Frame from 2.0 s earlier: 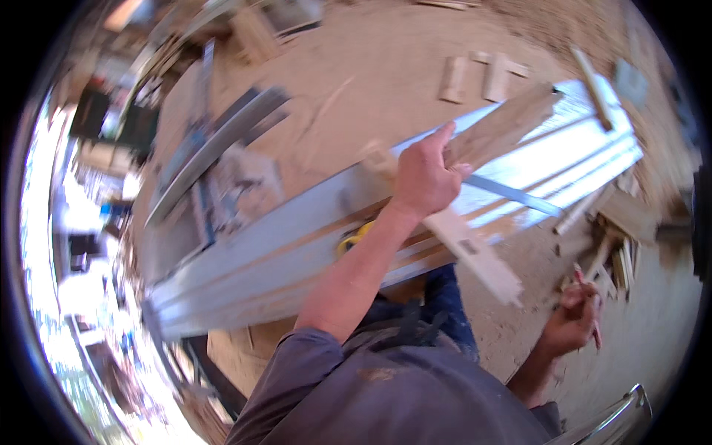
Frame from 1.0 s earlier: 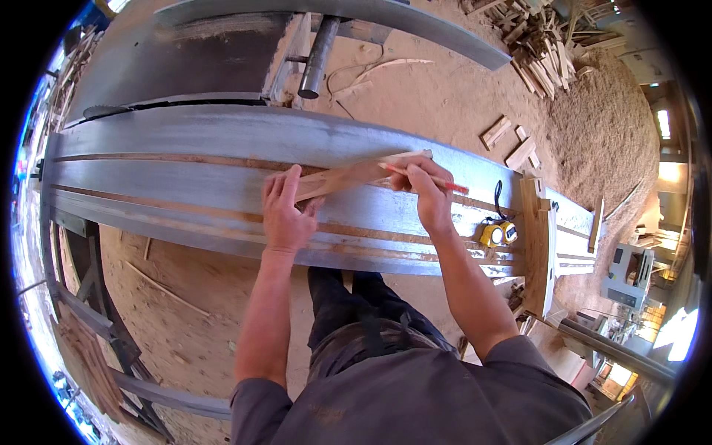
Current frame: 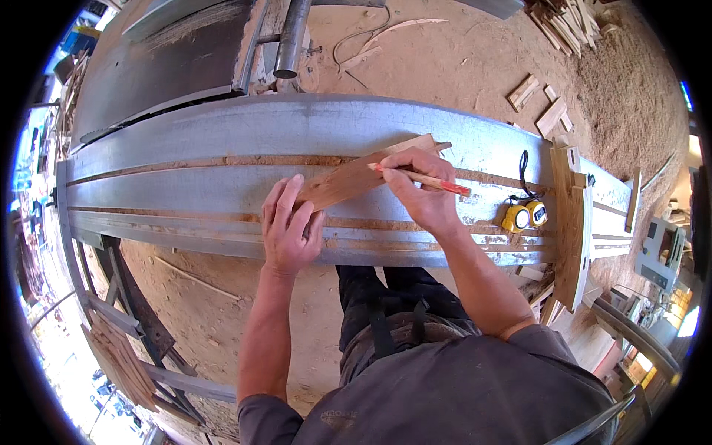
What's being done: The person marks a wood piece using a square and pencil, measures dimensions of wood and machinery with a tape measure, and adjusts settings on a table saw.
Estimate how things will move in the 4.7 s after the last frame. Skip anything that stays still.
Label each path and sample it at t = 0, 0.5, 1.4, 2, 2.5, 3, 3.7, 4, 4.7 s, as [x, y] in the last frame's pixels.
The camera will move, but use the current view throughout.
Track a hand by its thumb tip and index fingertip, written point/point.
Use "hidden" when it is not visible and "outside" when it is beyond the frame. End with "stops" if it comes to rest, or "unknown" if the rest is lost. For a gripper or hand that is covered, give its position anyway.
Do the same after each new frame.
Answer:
left hand: [315, 212]/[309, 200] [317, 210]/[299, 191] [317, 210]/[297, 186] stops

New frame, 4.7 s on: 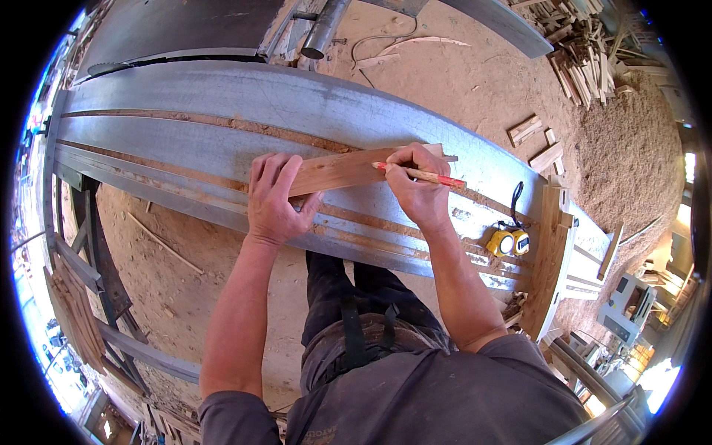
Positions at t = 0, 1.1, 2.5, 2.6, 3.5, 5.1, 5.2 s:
red carpenter pencil: [421, 175] [408, 187] [420, 171] [422, 171] [423, 180] [422, 167] [420, 166]
right hand: [392, 165]/[395, 168] [384, 178]/[383, 181] [393, 163]/[392, 164] [395, 166]/[393, 167] [398, 172]/[398, 177] [394, 164]/[391, 164] [392, 163]/[388, 162]

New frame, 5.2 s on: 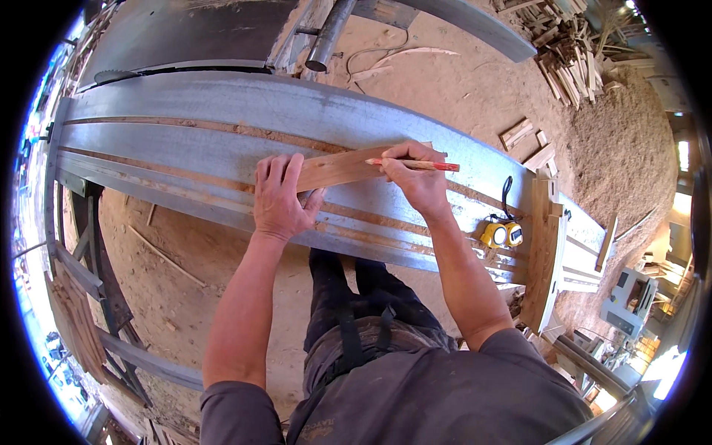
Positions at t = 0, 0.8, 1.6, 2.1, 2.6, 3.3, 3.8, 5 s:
red carpenter pencil: [414, 164] [417, 169] [416, 171] [412, 168] [417, 171] [418, 169] [416, 168] [419, 242]
right hand: [388, 162]/[385, 162] [391, 167]/[391, 168] [391, 169]/[388, 172] [385, 166]/[385, 163] [393, 171]/[392, 171] [397, 165]/[392, 164] [395, 165]/[390, 162] [413, 233]/[417, 222]

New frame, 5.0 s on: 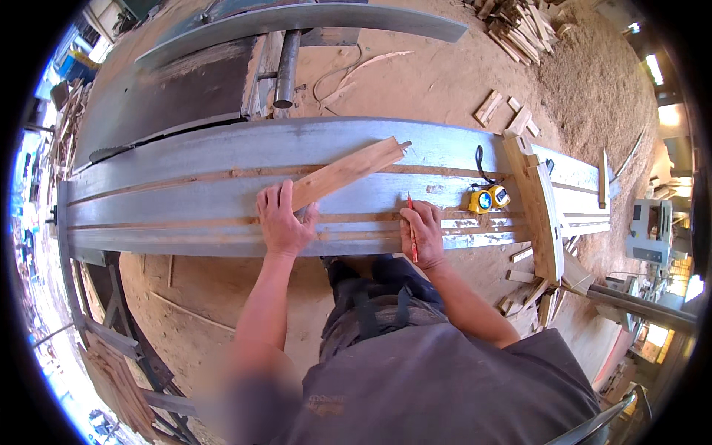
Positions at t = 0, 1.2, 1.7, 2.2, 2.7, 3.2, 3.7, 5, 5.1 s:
wooden piece with tenon ends: [343, 172] hidden [337, 173] [337, 173] [339, 172] [340, 172] [340, 172] [361, 167] [360, 168]
red carpenter pencil: [412, 228] [390, 214] [369, 211] [370, 210] [373, 207] [372, 208] [372, 206] [450, 222] [451, 223]
yellow and black tape measure: [481, 201] [481, 201] [481, 201] [481, 201] [481, 201] [481, 201] [481, 201] [450, 220] [450, 220]
right hand: [405, 222]/[404, 211] [374, 206]/[370, 196] [354, 207]/[353, 193] [356, 208]/[355, 191] [360, 203]/[360, 189] [361, 203]/[360, 192] [362, 202]/[359, 192] [438, 228]/[452, 210] [437, 229]/[452, 210]

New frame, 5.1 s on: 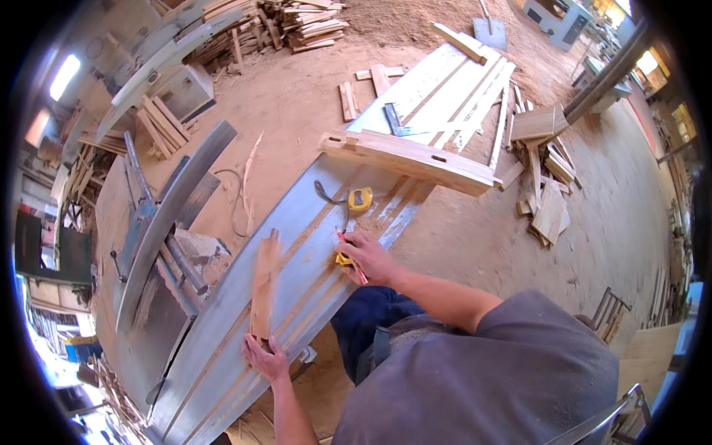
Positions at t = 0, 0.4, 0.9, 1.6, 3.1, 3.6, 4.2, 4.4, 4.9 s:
wooden piece with tenon ends: [264, 289] [265, 290] [267, 288] [267, 288] [267, 288] [267, 288] [274, 284] [274, 290] [311, 283]
red carpenter pencil: [352, 256] [353, 258] [304, 332] [269, 375] [311, 338] [325, 263] [282, 231] [290, 230] [365, 242]
yellow and black tape measure: [345, 258] [344, 259] [294, 336] [260, 380] [323, 372] [324, 376] [286, 357] [271, 364] [268, 341]
left hand: [271, 339]/[246, 334] [274, 340]/[249, 335] [270, 343]/[246, 335] [257, 381]/[251, 365] [323, 363]/[329, 367] [325, 365]/[334, 373] [268, 348]/[276, 345] [254, 357]/[259, 352] [246, 330]/[257, 329]
right hand: [349, 269]/[339, 250] [350, 269]/[340, 251] [301, 341]/[292, 328] [276, 386]/[252, 374] [316, 345]/[305, 338] [313, 276]/[311, 271] [283, 236]/[269, 228] [285, 246]/[282, 235] [346, 254]/[352, 243]

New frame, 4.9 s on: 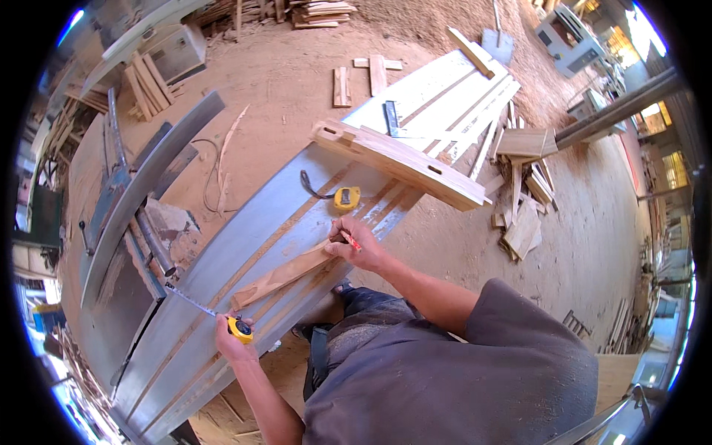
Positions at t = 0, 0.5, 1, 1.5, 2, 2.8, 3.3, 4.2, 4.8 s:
wooden piece with tenon ends: [287, 274] [278, 279] [322, 255] [512, 170] [467, 106] [458, 108] stops
red carpenter pencil: [348, 238] [315, 270] [388, 274] [533, 209] [491, 136] [486, 74] [500, 106] [509, 93] [520, 113]
yellow and black tape measure: [238, 329] [241, 326] [256, 290] [449, 212] [481, 163] [482, 129] [478, 125] [496, 113] [518, 117]
wooden piece with tenon ends: [471, 52] [471, 52] [471, 52] [471, 52] [471, 52] [467, 56] [477, 89] [481, 81] [496, 71]
left hand: [216, 316]/[227, 316] [244, 321]/[238, 319] [243, 273]/[259, 264] [440, 184]/[449, 192] [470, 143]/[479, 153] [468, 116]/[467, 115] [465, 108]/[459, 110] [483, 100]/[484, 100] [496, 101]/[492, 101]
right hand: [328, 248]/[334, 238] [311, 272]/[308, 263] [376, 275]/[381, 266] [524, 204]/[534, 205] [488, 125]/[493, 123] [483, 80]/[482, 74] [497, 113]/[496, 107] [508, 97]/[502, 87] [517, 118]/[517, 113]

